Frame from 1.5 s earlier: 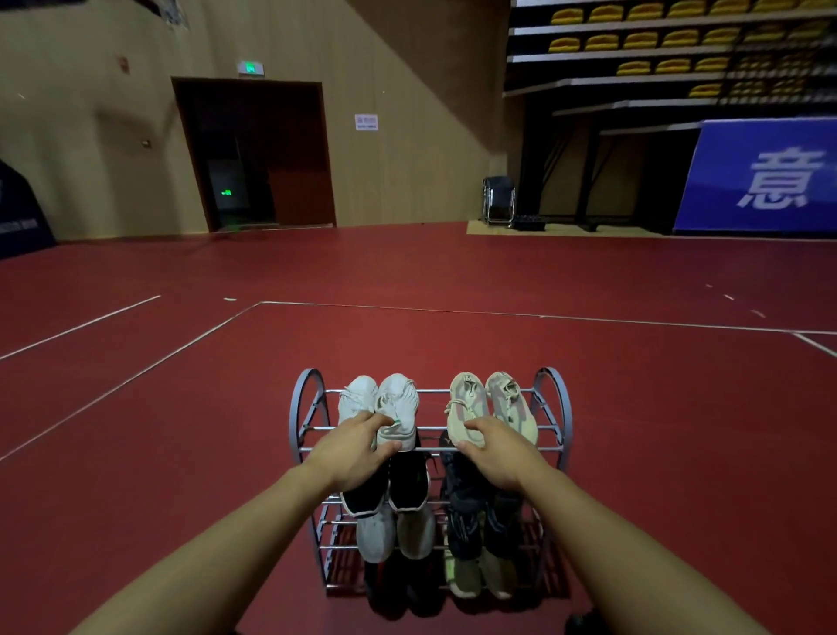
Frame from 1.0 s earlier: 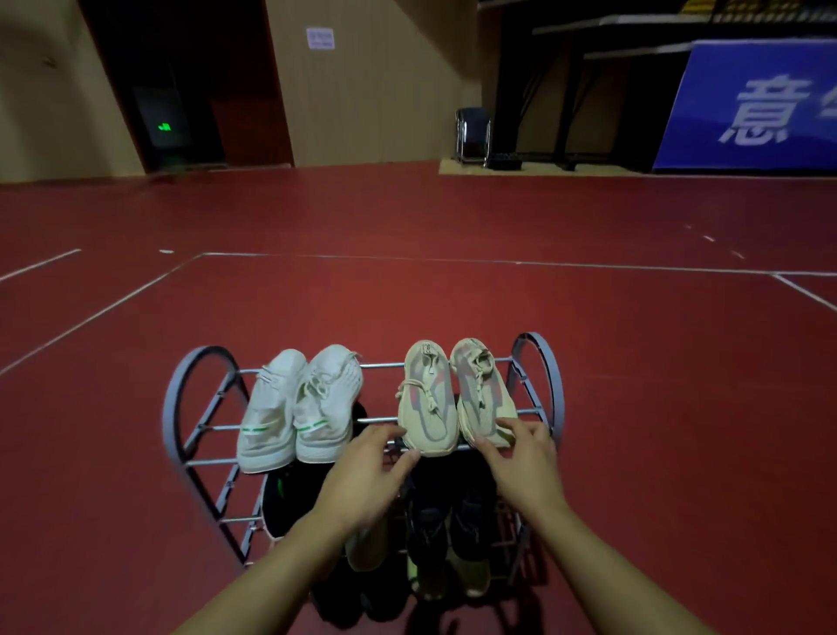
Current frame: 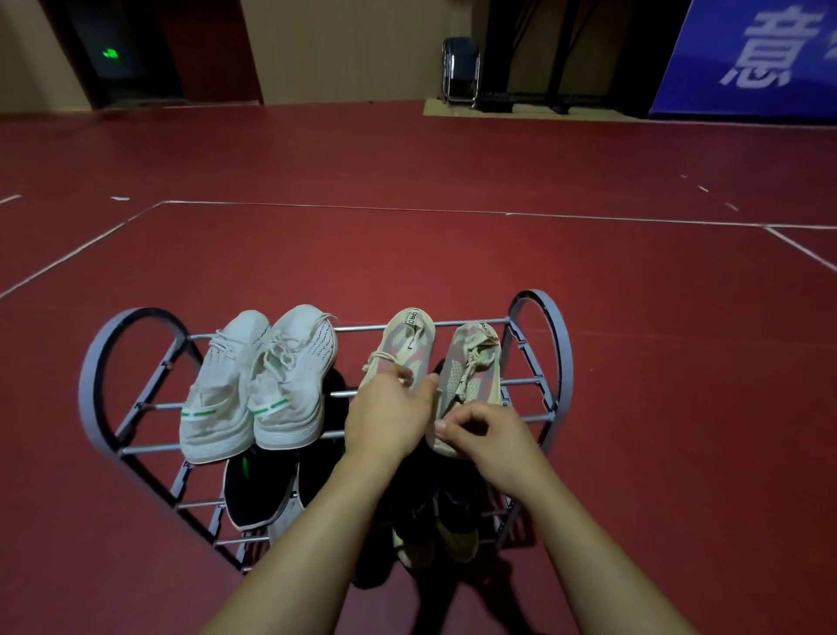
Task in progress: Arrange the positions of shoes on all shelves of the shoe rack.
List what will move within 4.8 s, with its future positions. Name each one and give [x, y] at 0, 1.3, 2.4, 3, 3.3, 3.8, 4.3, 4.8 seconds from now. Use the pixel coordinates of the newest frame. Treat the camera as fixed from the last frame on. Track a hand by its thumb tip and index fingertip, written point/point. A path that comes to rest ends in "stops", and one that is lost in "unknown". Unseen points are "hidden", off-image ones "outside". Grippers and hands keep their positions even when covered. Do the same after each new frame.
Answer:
cream sneaker with pink and grey panels: [400, 360] [404, 353] [419, 378] [432, 376] [433, 374] [429, 348] [457, 312] [454, 369]
cream sneaker with pink and grey panels: [468, 380] [463, 378] [430, 456] [443, 442] [438, 438] [450, 413] [424, 348] [392, 369]
left hand: [435, 375]/[412, 376] [443, 378]/[421, 383] [414, 418]/[411, 412] [410, 413]/[404, 408] [407, 409]/[401, 406] [396, 368]/[397, 369] [375, 360]/[371, 348] [435, 437]/[408, 371]
right hand: [435, 419]/[441, 429] [480, 367]/[474, 360] [475, 383]/[471, 347] [487, 394]/[488, 385] [506, 394]/[502, 397] [504, 413]/[528, 372] [453, 363]/[497, 357] [448, 419]/[462, 368]

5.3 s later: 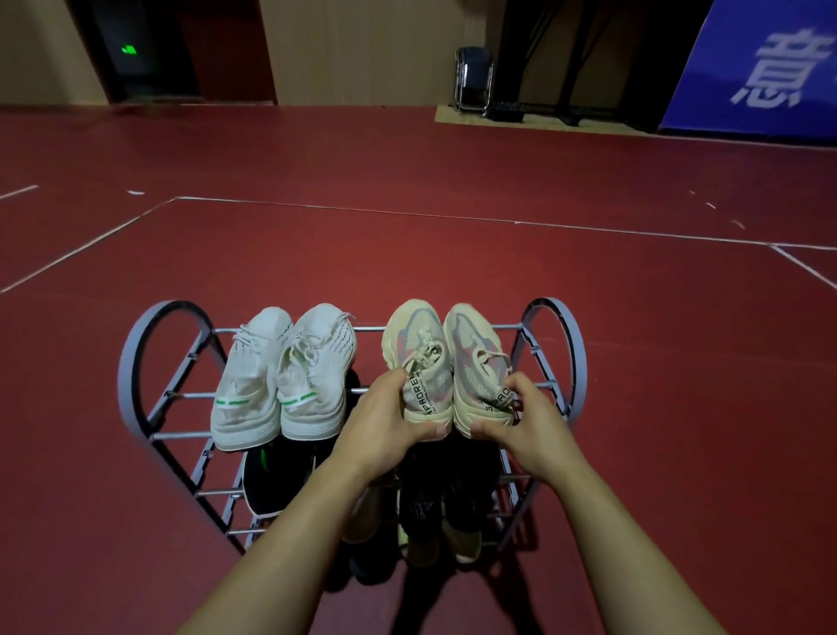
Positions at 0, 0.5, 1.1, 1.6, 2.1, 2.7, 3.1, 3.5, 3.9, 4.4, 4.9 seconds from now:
black sneaker with green stripes: [273, 477] [273, 477] [273, 477] [252, 462] [267, 458] [259, 457] [243, 485] [235, 493] [231, 493] [227, 493] [251, 476]
black sneaker with green stripes: [347, 472] [347, 472] [347, 472] [332, 466] [339, 470] [328, 472] [300, 523] [296, 548] [296, 550] [287, 551] [257, 552]
left hand: [448, 433]/[428, 387] [462, 428]/[417, 357] [326, 544]/[315, 523] [287, 489]/[276, 475] [332, 447]/[304, 445] [303, 455]/[293, 474] [272, 516]/[253, 524] [272, 540]/[255, 543] [271, 538]/[258, 539] [266, 537]/[252, 537] [246, 499]/[237, 497]
right hand: [471, 426]/[493, 397] [488, 415]/[509, 359] [362, 513]/[364, 482] [334, 501]/[350, 472] [340, 483]/[360, 455] [343, 486]/[356, 449] [324, 499]/[334, 459] [292, 496]/[304, 452] [269, 503]/[283, 479] [267, 484]/[288, 512] [281, 476]/[279, 493]

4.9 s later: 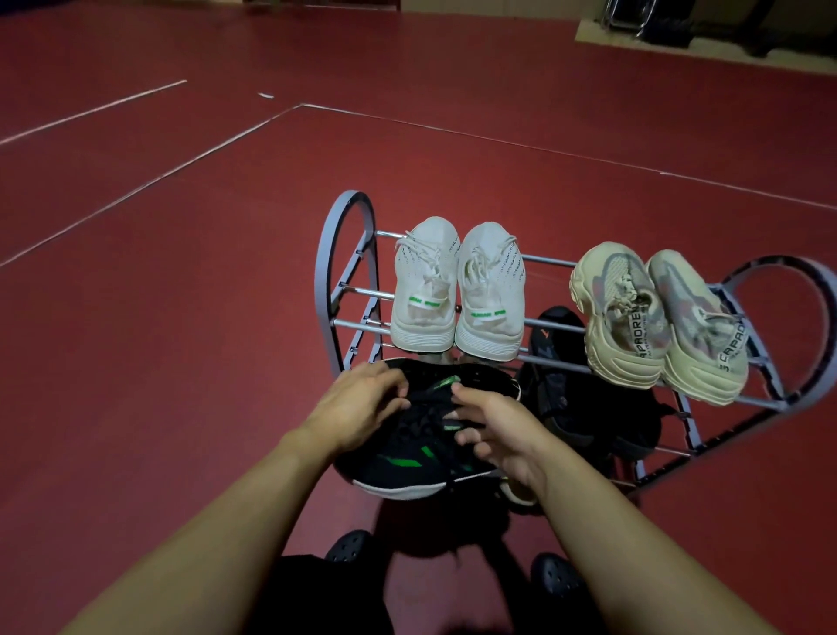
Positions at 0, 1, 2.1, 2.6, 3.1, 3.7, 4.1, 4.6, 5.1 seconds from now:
black sneaker with green stripes: [425, 381] [494, 393] [498, 398] [494, 398] [496, 406] [494, 405] [496, 404] [485, 397] [481, 379]
black sneaker with green stripes: [416, 452] [434, 425] [428, 413] [423, 404] [421, 401] [420, 399] [424, 398] [425, 381] [418, 371]
left hand: [409, 402]/[401, 397] [426, 421]/[395, 387] [432, 382]/[427, 358] [441, 425]/[433, 381] [445, 454]/[409, 379] [435, 466]/[405, 409] [434, 453]/[414, 421] [441, 420]/[417, 388] [432, 403]/[414, 370]
right hand: [450, 388]/[443, 404] [440, 407]/[454, 381] [499, 442]/[501, 407] [491, 440]/[488, 415] [514, 458]/[509, 406] [515, 473]/[514, 422] [510, 459]/[522, 429] [470, 436]/[485, 416] [484, 406]/[486, 379]

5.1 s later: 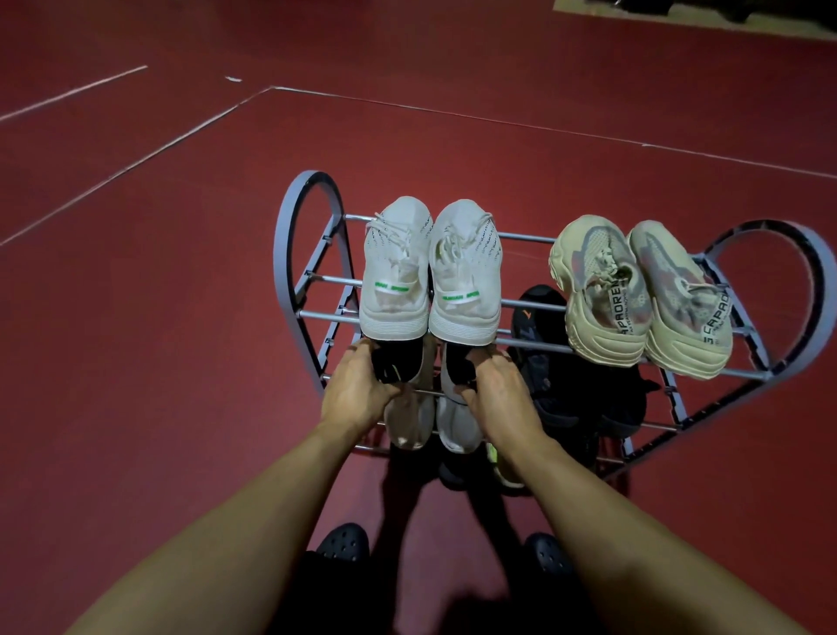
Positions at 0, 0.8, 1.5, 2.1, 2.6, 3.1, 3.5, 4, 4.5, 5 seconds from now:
white sneaker with black lettering: [408, 416] [408, 416] [408, 416] [412, 410] [415, 405] [424, 437] [442, 462] [455, 472] [450, 482] [506, 520]
white sneaker with black lettering: [459, 422] [459, 422] [459, 422] [467, 426] [467, 440] [432, 511] [439, 561] [443, 567] [426, 564] [459, 562]
left hand: [411, 393]/[391, 360] [399, 370]/[365, 350] [424, 434]/[412, 441] unknown
right hand: [464, 393]/[466, 365] [469, 399]/[483, 375] [467, 472]/[470, 441] [472, 452]/[480, 433] [484, 458]/[483, 441] [496, 479]/[483, 455] [493, 522]/[473, 490] [525, 569]/[493, 529] [505, 561]/[511, 535] [462, 521]/[475, 517]

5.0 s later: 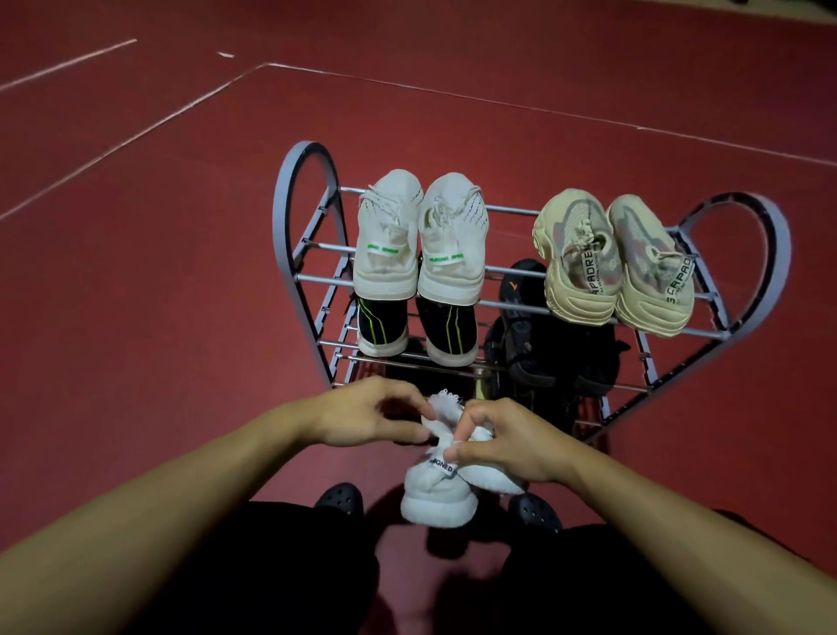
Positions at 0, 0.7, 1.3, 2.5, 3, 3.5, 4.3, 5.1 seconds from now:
white sneaker with black lettering: [481, 452] [455, 472] [505, 506] [457, 421] [451, 395] [444, 390] stops
white sneaker with black lettering: [438, 482] [392, 488] [406, 467] [391, 412] [399, 390] [402, 380] stops
left hand: [427, 434]/[433, 419] [425, 493]/[408, 475] [411, 474]/[402, 452] [396, 462]/[384, 432] [392, 417]/[400, 406] [414, 398]/[397, 367] [403, 402]/[380, 398] [446, 446]/[431, 428]
right hand: [444, 456]/[456, 454] [452, 459]/[440, 430] [483, 485]/[502, 472] [462, 473]/[478, 444] [457, 420]/[460, 408] [440, 403]/[449, 386] [439, 403]/[451, 404] [514, 448]/[519, 429]

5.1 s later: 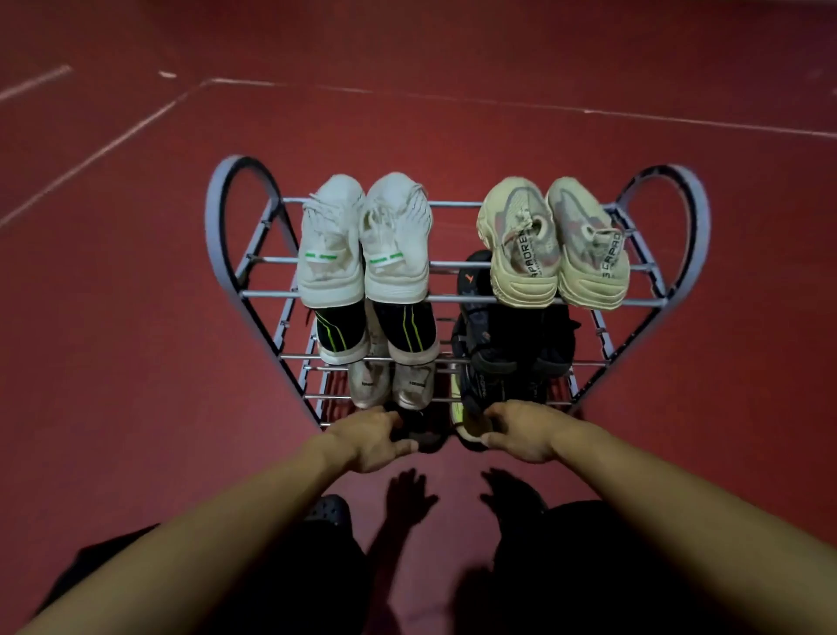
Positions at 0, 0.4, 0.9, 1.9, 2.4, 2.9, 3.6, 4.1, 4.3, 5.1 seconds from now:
beige sneaker with lime accents: [466, 416] [466, 416] [466, 416] [480, 438] [473, 450] [460, 499] [463, 457] [491, 441] [491, 438] [452, 429]
beige sneaker with lime accents: [514, 422] [514, 422] [514, 422] [518, 435] [525, 463] [514, 511] [501, 508] [497, 516] [492, 514] [459, 506]
left hand: [416, 443]/[402, 427] [405, 492]/[394, 455] [461, 473]/[439, 456] [491, 446]/[484, 458] [470, 492]/[461, 463] [476, 526]/[486, 545] [468, 495]/[466, 499] [481, 488]/[478, 486] [474, 484]/[469, 478] [421, 462]/[417, 453]
right hand: [482, 436]/[487, 417] [503, 491]/[499, 452] [526, 476]/[532, 449] [511, 448]/[515, 453] [511, 498]/[503, 496] [494, 570]/[497, 560] [494, 531]/[504, 532] [518, 463]/[524, 443] [532, 457]/[526, 444] [512, 466]/[520, 459]

